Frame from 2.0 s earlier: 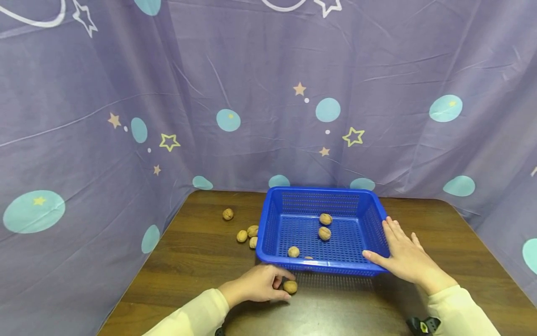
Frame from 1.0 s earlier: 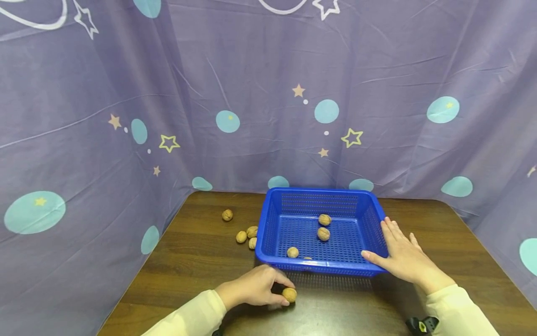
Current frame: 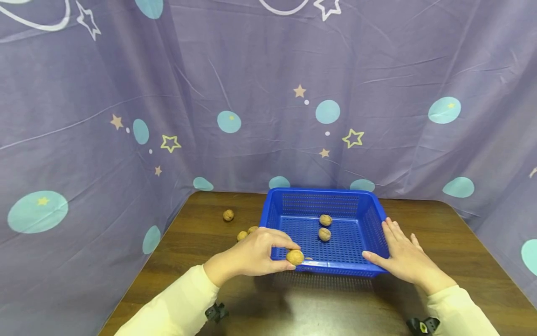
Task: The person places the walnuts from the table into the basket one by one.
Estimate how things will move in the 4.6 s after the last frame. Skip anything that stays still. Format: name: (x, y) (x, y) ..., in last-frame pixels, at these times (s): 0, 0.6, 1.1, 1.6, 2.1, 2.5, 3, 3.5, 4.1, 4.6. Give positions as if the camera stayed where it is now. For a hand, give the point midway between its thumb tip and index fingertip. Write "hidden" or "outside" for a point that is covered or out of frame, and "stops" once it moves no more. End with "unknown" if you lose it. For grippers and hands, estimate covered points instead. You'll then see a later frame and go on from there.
small golden walnut: (294, 257) (298, 223) (304, 215) (309, 217) stops
left hand: (292, 260) (294, 225) (300, 218) (299, 218) (269, 217) (244, 220) (232, 230) (236, 236) (239, 240) (235, 241)

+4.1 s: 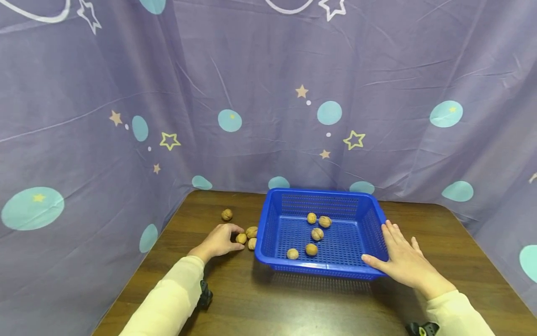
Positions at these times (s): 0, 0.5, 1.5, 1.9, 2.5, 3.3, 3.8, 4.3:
golden walnut: (241, 239) (236, 240) (257, 220) (274, 221) (298, 224) (282, 233) stops
left hand: (237, 240) (234, 241) (255, 222) (272, 223) (295, 226) (282, 216) (247, 218) (240, 238)

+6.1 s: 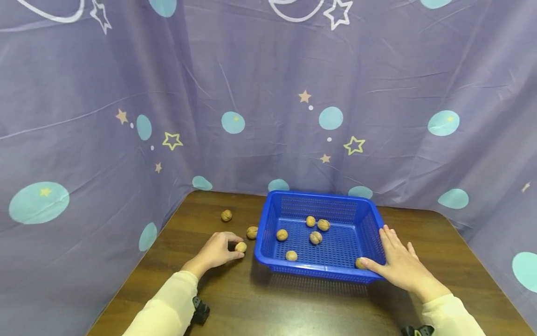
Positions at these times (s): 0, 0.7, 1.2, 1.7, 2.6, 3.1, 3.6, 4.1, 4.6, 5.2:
pale walnut: (240, 247) (250, 234) (273, 233) (289, 231) (347, 267) stops
left hand: (237, 248) (247, 236) (271, 235) (286, 232) (297, 230) (272, 217) (245, 214) (242, 224) (249, 232) (249, 233)

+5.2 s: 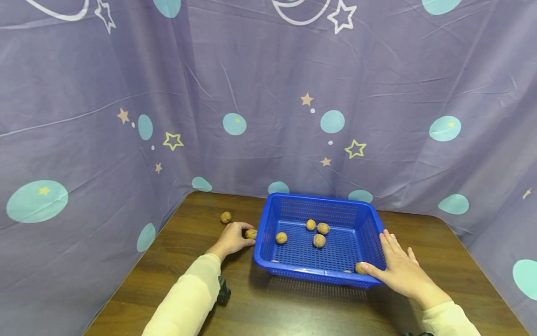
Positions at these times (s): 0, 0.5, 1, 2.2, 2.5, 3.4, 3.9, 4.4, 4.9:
large oval walnut: (251, 234) (247, 232) (244, 223) (291, 224) (302, 232) (281, 249) stops
left hand: (249, 235) (244, 234) (241, 224) (288, 226) (299, 233) (281, 220) (239, 204) (222, 210) (222, 215)

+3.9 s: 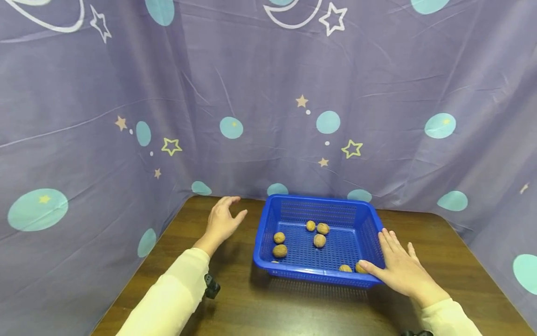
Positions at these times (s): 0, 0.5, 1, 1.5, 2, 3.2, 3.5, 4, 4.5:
dark brown walnut: (225, 220) (225, 220) (226, 219) (230, 221) (232, 227) (268, 222) (281, 227) (297, 232) (303, 256)
left hand: (238, 206) (221, 214) (221, 218) (227, 221) (231, 227) (267, 223) (280, 228) (297, 234) (302, 235)

